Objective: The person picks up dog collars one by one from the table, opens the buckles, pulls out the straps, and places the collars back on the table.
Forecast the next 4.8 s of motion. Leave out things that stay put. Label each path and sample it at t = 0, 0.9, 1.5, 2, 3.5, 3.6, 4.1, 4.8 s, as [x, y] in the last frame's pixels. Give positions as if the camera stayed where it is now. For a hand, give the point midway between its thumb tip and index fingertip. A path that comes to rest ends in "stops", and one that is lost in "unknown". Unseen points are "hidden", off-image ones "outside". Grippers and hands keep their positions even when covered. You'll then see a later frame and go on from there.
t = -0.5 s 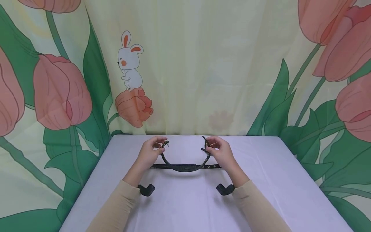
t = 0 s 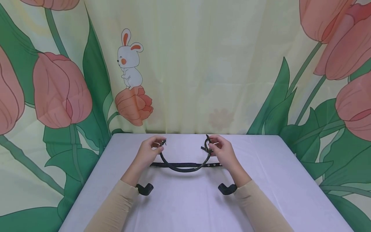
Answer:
left hand: [166, 144] [162, 146] [159, 148] [156, 151] [149, 157] [149, 158] [149, 164] [146, 168]
right hand: [210, 142] [215, 143] [218, 144] [222, 146] [233, 155] [233, 156] [233, 162] [234, 166]

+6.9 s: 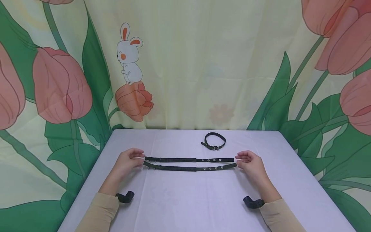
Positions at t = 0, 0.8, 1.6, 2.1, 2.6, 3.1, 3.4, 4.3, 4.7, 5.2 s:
left hand: [144, 157] [155, 147] [185, 141] [193, 140] [199, 142] [204, 143] [206, 144] [210, 145] stops
right hand: [240, 159] [239, 151] [230, 145] [227, 144] [224, 144] [221, 145] [219, 146] [217, 148] [218, 147] [218, 143]

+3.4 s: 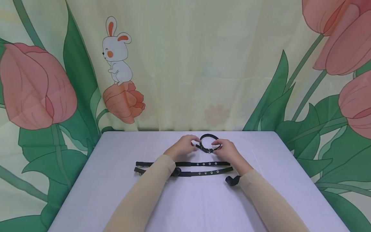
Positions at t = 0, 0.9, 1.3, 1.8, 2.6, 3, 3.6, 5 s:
black dog collar with metal eyelets: [210, 135] [210, 135] [210, 136] [209, 137] [207, 142] [206, 149] [204, 152] [199, 157]
left hand: [201, 146] [205, 148] [205, 148] [205, 147] [206, 141] [206, 139] [205, 139] [203, 142]
right hand: [215, 149] [213, 151] [213, 150] [213, 146] [212, 143] [212, 141] [212, 141] [207, 141]

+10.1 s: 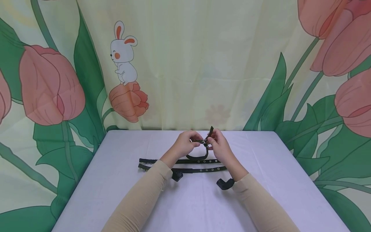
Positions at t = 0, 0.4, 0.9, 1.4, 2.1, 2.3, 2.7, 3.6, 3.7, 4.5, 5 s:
left hand: [204, 142] [203, 144] [202, 146] [201, 146] [201, 145] [201, 144] [200, 143] [197, 139] [197, 139] [195, 139] [194, 139]
right hand: [210, 136] [210, 136] [209, 136] [208, 137] [207, 137] [206, 138] [204, 138] [205, 142] [206, 142] [208, 142] [210, 141]

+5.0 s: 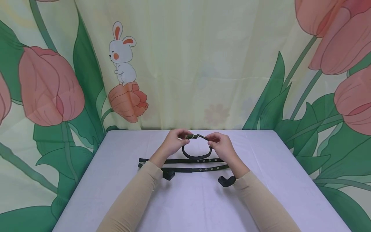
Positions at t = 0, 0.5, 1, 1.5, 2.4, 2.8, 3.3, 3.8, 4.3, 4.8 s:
black dog collar with metal eyelets: [197, 158] [196, 159] [197, 163] [197, 160] [197, 162] [196, 162] [193, 164] [190, 165] [188, 163] [187, 161]
left hand: [193, 138] [191, 138] [192, 140] [194, 142] [190, 140] [186, 140] [180, 142] [171, 142] [165, 143] [159, 145]
right hand: [209, 141] [209, 140] [203, 140] [204, 141] [209, 140] [212, 140] [215, 142] [216, 142] [218, 142] [220, 142]

